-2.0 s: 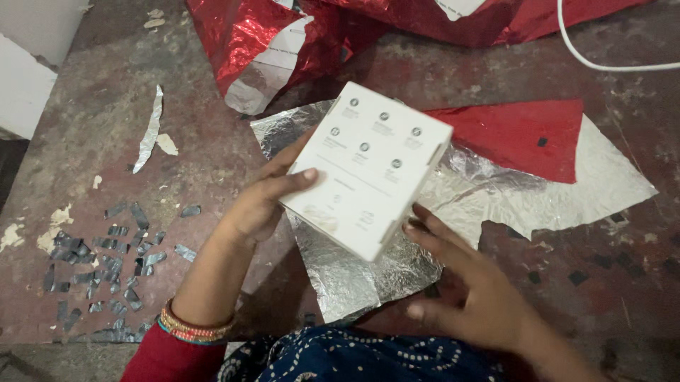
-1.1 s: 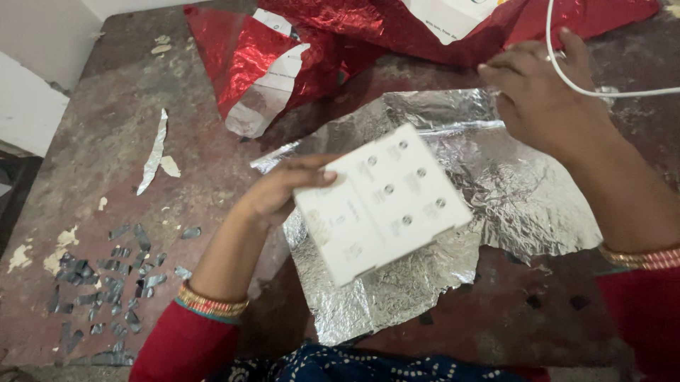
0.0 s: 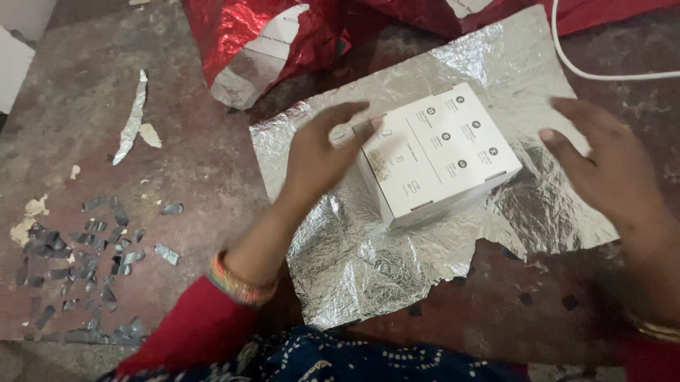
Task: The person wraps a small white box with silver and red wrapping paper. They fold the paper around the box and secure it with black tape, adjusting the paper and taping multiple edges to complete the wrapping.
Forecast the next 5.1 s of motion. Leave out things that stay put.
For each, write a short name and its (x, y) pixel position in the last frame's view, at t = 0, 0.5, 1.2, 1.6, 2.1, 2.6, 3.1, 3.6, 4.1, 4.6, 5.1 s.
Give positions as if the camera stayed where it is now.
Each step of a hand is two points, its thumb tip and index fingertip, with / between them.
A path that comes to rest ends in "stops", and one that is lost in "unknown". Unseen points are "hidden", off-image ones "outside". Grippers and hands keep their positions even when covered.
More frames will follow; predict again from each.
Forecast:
small white box: (439, 155) (439, 155) (439, 155) (439, 155) (439, 155) (439, 155) (439, 155) (439, 155) (424, 177) (420, 177) (393, 183)
silver and red wrapping paper sheet: (420, 191) (420, 178) (438, 180) (433, 203) (441, 204) (419, 183) (418, 183) (409, 196) (408, 188) stops
left hand: (378, 132)/(365, 110) (350, 316)/(345, 241) (327, 301)/(325, 287) (288, 288)/(285, 260) (354, 295)/(354, 277) (351, 230)/(343, 228) (386, 235)/(380, 214) (396, 234)/(389, 229) (375, 261)/(361, 209) (385, 282)/(362, 193) (358, 288)/(337, 206)
right hand: (548, 136)/(561, 105) (580, 169)/(612, 143) (611, 171)/(615, 152) (613, 236)/(624, 203) (608, 269)/(632, 249) (634, 228)/(626, 195) (648, 229)/(617, 202) (519, 269)/(537, 242) (462, 250)/(505, 178) (458, 260)/(482, 187) (437, 273)/(452, 194)

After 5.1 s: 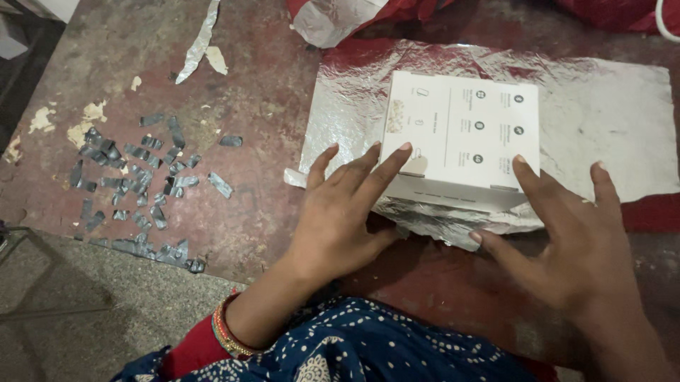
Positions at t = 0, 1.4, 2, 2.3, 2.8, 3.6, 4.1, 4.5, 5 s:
small white box: (460, 138) (438, 130) (444, 124) (444, 124) (463, 121) (548, 112) (462, 115) (433, 132) (432, 138)
silver and red wrapping paper sheet: (491, 138) (494, 144) (503, 160) (477, 162) stops
left hand: (399, 238)/(402, 147) (413, 193)/(401, 184) (400, 234)/(367, 215) (371, 173)/(345, 129) (416, 162)/(389, 114) (478, 157)/(451, 109) (389, 156)/(378, 110) (369, 166)/(357, 125) (372, 171)/(357, 131)
right hand: (482, 241)/(522, 162) (455, 221)/(479, 178) (478, 270)/(497, 233) (648, 192)/(619, 169) (535, 146)/(525, 121) (629, 140)/(604, 117) (517, 171)/(520, 114) (481, 179)/(488, 129) (479, 187)/(484, 139)

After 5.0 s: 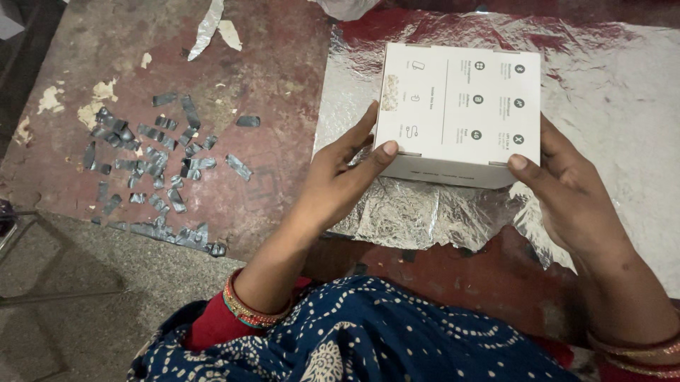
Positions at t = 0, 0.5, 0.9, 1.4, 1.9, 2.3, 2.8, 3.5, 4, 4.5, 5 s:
small white box: (458, 111) (455, 114) (452, 119) (454, 119) (450, 116) (452, 117) (456, 117) (449, 124) (458, 122) (453, 118) (451, 119)
silver and red wrapping paper sheet: (505, 138) (505, 138) (505, 138) (461, 141) (465, 126) (469, 128) (472, 128) (473, 130) (510, 144) (500, 142) (502, 132)
left hand: (393, 148)/(376, 106) (390, 155)/(364, 102) (353, 232)/(333, 177) (351, 157)/(336, 134) (380, 183)/(367, 103) (391, 169)/(367, 111) (396, 176)/(363, 110) (400, 176)/(373, 100) (377, 228)/(337, 143) (347, 183)/(332, 125) (315, 169)/(313, 132)
right hand: (509, 163)/(513, 112) (506, 167)/(530, 107) (467, 231)/(507, 149) (473, 205)/(512, 140) (477, 205)/(510, 144) (485, 195)/(505, 147) (496, 194)/(513, 148) (483, 193)/(489, 162) (483, 193)/(497, 145) (427, 269)/(441, 177) (470, 198)/(478, 192)

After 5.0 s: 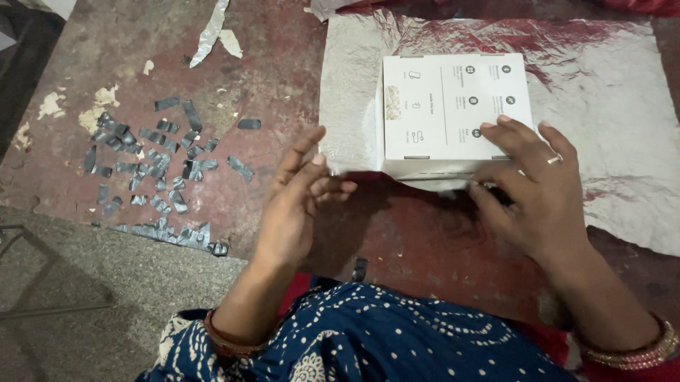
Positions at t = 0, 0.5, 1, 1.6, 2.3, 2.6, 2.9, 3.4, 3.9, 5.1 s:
left hand: (325, 164)/(322, 128) (440, 187)/(449, 146) (441, 175)/(447, 151) (438, 170)/(441, 155) (443, 177)/(442, 157) (443, 178)/(441, 156) (444, 179)/(439, 158) (447, 178)/(441, 159) (435, 180)/(439, 151) (317, 88)/(296, 59)
right hand: (475, 192)/(483, 186) (470, 173)/(489, 172) (482, 206)/(485, 150) (503, 181)/(504, 157) (502, 179)/(506, 158) (501, 176)/(507, 161) (503, 173)/(513, 160) (505, 175)/(508, 174) (500, 173)/(505, 166) (510, 174)/(519, 174)

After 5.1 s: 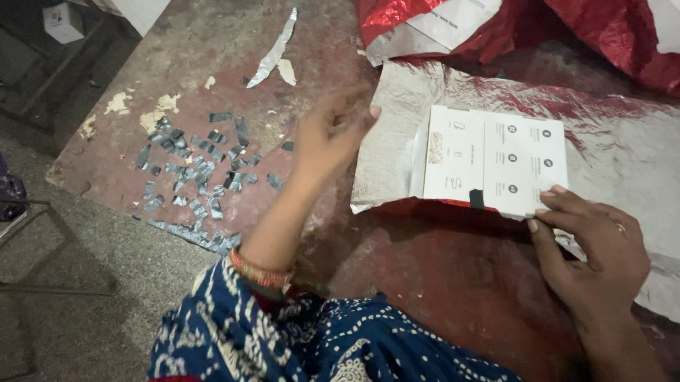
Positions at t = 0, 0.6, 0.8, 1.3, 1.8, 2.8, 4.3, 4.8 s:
silver and red wrapping paper sheet: (537, 175) (538, 176) (537, 171) (533, 176) (532, 174) (545, 188) (541, 187) (541, 196)
left hand: (377, 118)/(361, 92) (417, 88)/(409, 86) (411, 92)/(398, 94) (414, 122)/(405, 144) (418, 107)/(414, 144) (414, 112)/(392, 116) (479, 262)/(481, 243) (488, 251)/(484, 233)
right hand: (537, 221)/(546, 221) (539, 228)/(549, 227) (540, 231)/(548, 231) (534, 232)/(544, 231) (536, 233)/(548, 231) (546, 237)/(565, 218) (530, 232)/(546, 220) (526, 244)/(539, 238)

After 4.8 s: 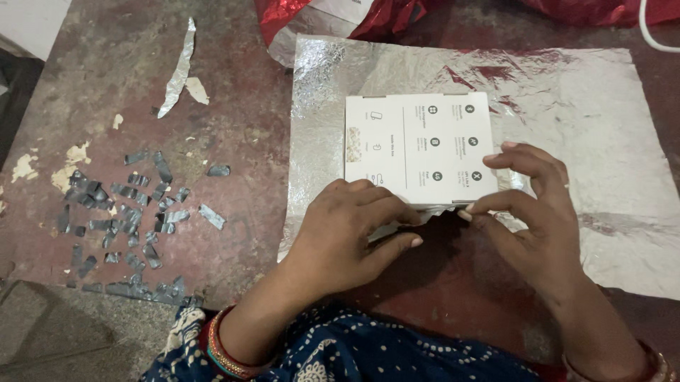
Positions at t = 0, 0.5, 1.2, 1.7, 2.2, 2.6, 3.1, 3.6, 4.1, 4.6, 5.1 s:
small white box: (421, 151) (425, 152) (434, 149) (448, 149) (446, 149) (446, 153) (438, 150) stops
silver and red wrapping paper sheet: (478, 159) (483, 170) (483, 170) (483, 170) (483, 170) (483, 170) (483, 170) (470, 171) (475, 168) (482, 166) (482, 164)
black tape piece: hidden hidden hidden hidden hidden hidden hidden hidden (404, 223) (405, 209) (407, 194)
left hand: (417, 244)/(410, 225) (364, 191)/(349, 161) (382, 217)/(349, 144) (389, 248)/(367, 156) (392, 241)/(364, 151) (388, 237)/(355, 153) (359, 274)/(364, 246) (367, 266)/(367, 245) (369, 225)/(369, 219) (378, 218)/(372, 215) (382, 209)/(393, 200)
right hand: (465, 218)/(474, 210) (532, 186)/(520, 165) (506, 189)/(516, 159) (524, 172)/(524, 148) (514, 175)/(526, 153) (512, 179)/(541, 140) (449, 238)/(457, 184) (447, 287)/(456, 223) (458, 254)/(464, 229) (470, 224)/(484, 222) (475, 214)/(489, 214)

